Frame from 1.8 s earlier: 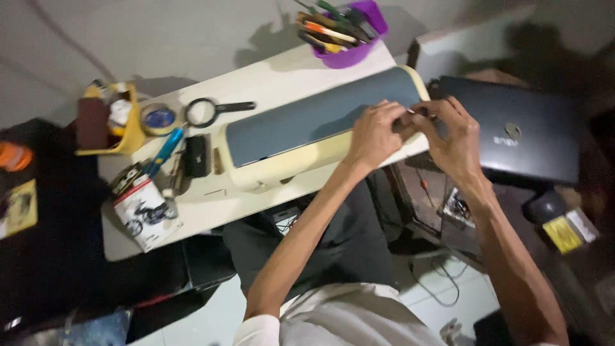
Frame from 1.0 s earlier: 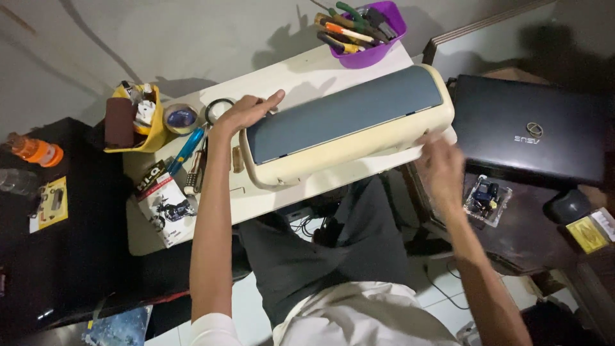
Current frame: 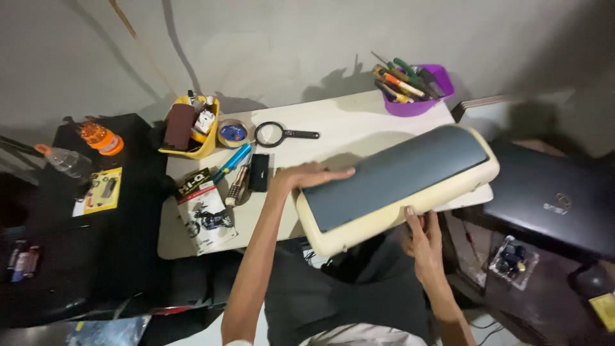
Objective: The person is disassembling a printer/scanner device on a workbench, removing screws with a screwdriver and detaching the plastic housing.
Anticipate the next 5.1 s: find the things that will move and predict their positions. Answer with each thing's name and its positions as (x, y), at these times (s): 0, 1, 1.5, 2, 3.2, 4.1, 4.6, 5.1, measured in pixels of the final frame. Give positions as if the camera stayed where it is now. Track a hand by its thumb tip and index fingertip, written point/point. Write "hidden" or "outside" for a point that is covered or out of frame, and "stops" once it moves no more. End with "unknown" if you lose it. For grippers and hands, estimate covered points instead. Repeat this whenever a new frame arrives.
cream printer with blue-grey lid: (396, 189) (397, 214) (401, 192) (403, 183) (397, 156) (407, 155) (416, 157) (408, 157)
left hand: (352, 171)/(327, 173) (360, 257)/(368, 256) (417, 249)/(424, 252) (426, 237)/(433, 242) (425, 208)/(432, 209) (421, 209)/(428, 195) (411, 181)/(418, 152) (398, 85)/(399, 80)
right hand: (409, 210)/(415, 209) (437, 186)/(424, 178) (391, 147)/(390, 147) (370, 138)/(390, 140) (500, 128)/(477, 128) (510, 185)/(512, 173) (506, 207)/(510, 199) (503, 184)/(520, 170)

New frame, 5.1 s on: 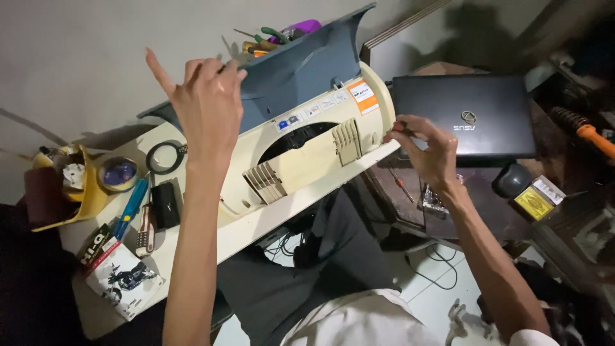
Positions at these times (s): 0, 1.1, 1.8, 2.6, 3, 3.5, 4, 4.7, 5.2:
small red-handled screwdriver: hidden hidden (384, 131) (391, 131) (383, 152) (372, 178) (324, 214) (171, 277) (165, 249)
small L-shaped hex key: (195, 239) (195, 239) (195, 239) (195, 239) (195, 239) (195, 239) (195, 239) (195, 239) (214, 249)
left hand: (243, 74)/(240, 69) (341, 140)/(340, 132) (378, 141)/(377, 128) (380, 135)/(377, 129) (377, 143)/(382, 138) (353, 184)/(344, 170) (303, 215)/(306, 213) (181, 264)/(166, 258) (178, 236)/(175, 231)
right hand: (391, 137)/(400, 119) (379, 139)/(376, 124) (377, 137)/(388, 129) (382, 137)/(387, 129) (386, 145)/(400, 142) (394, 182)/(392, 177) (348, 208)/(352, 222) (216, 285)/(210, 267) (228, 260)/(219, 252)

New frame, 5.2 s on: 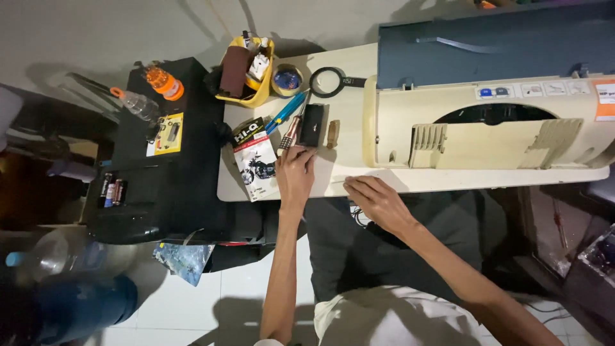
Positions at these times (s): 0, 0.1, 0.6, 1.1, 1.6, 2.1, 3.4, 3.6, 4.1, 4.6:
small L-shaped hex key: (339, 182) (344, 189) (358, 197) (391, 192) (393, 177) (399, 168) (398, 166) stops
left hand: (314, 155)/(314, 150) (313, 156)/(314, 151) (351, 194)/(351, 186) (390, 195)/(392, 189) (388, 176)/(389, 173) (389, 161)/(392, 158) (392, 162)/(397, 159) (393, 163)/(397, 156) (393, 169)/(397, 153) (396, 167)/(374, 128)
right hand: (352, 197)/(348, 186) (359, 200)/(355, 191) (367, 203)/(365, 200) (391, 193)/(395, 185) (404, 179)/(403, 176) (395, 173)/(392, 171) (399, 168)/(398, 167) stops

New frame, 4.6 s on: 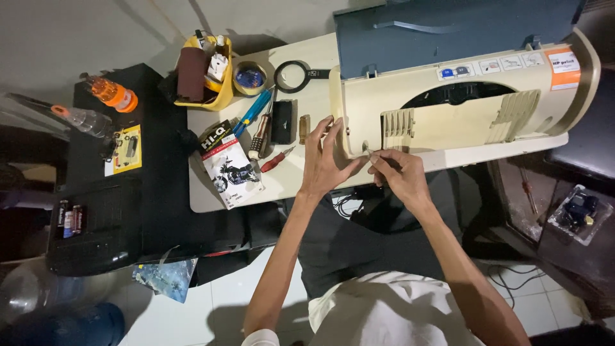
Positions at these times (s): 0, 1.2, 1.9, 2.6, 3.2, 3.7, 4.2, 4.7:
small L-shaped hex key: (370, 152) (368, 154) (367, 157) (366, 159) (371, 165) (371, 161) (377, 166) (369, 153)
left hand: (367, 157)/(340, 120) (366, 157)/(368, 153) (367, 155)/(364, 152) (364, 151)/(365, 149) (375, 155)/(370, 149) (376, 155)/(371, 148) (361, 147)/(365, 134) (351, 152)/(349, 128)
right hand: (373, 157)/(369, 157) (373, 159)/(371, 158) (369, 168)/(369, 173) (363, 161)/(371, 182) (367, 166)/(380, 185) (372, 162)/(381, 179) (378, 166)/(381, 173) (385, 159)/(377, 148)

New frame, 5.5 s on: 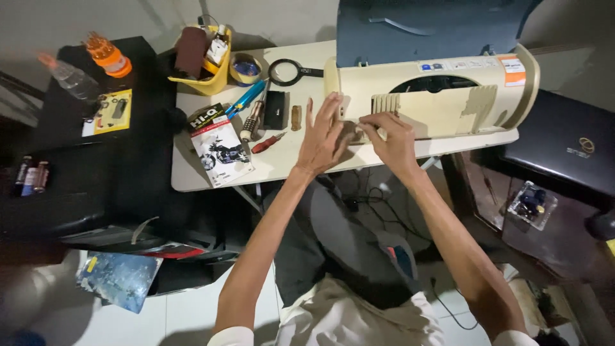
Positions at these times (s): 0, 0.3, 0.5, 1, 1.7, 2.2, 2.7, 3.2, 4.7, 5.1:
small L-shaped hex key: (357, 124) (355, 121) (359, 123) (358, 120) (356, 124) (354, 126) (357, 126) hidden (361, 137) (355, 140)
left hand: (351, 133)/(347, 124) (359, 135)/(350, 135) (358, 134)/(357, 130) (369, 143)/(354, 111) (365, 139)/(345, 98) (362, 139)/(350, 117) (359, 127)/(354, 124) (354, 126)/(352, 127) (359, 137)/(355, 137) (330, 144)/(333, 148)
right hand: (363, 123)/(359, 117) (364, 120)/(359, 113) (367, 120)/(365, 115) (366, 120)/(363, 118) (364, 122)/(360, 120) (362, 122)/(359, 122) (361, 122)/(359, 121) (358, 128)/(364, 126) (368, 134)/(364, 146) (373, 138)/(360, 145)

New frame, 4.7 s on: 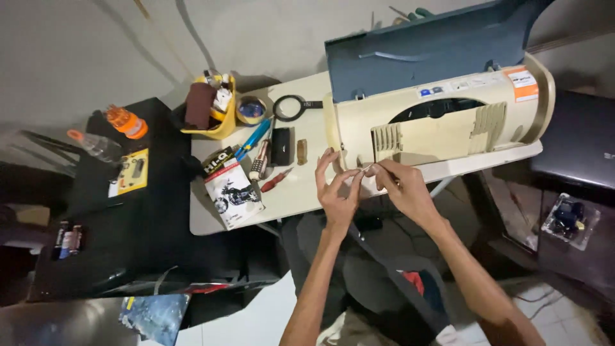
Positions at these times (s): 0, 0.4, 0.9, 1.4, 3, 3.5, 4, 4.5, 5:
cream printer with blue-grey lid: (437, 115) (437, 115) (437, 115) (437, 115) (432, 124) (431, 124) (427, 125) (433, 119) (431, 120)
small L-shaped hex key: (366, 170) (360, 173) (333, 171) (309, 169) stops
left hand: (363, 171)/(359, 171) (334, 182)/(337, 185) (306, 208)/(300, 200) (316, 208)/(310, 197) unknown
right hand: (372, 167)/(370, 179) (378, 170)/(365, 178) (313, 191)/(312, 180) (361, 177)/(363, 173) (420, 211)/(432, 217) (417, 207)/(419, 191) (419, 211)/(423, 191) (417, 213)/(419, 193) (417, 211)/(417, 195)

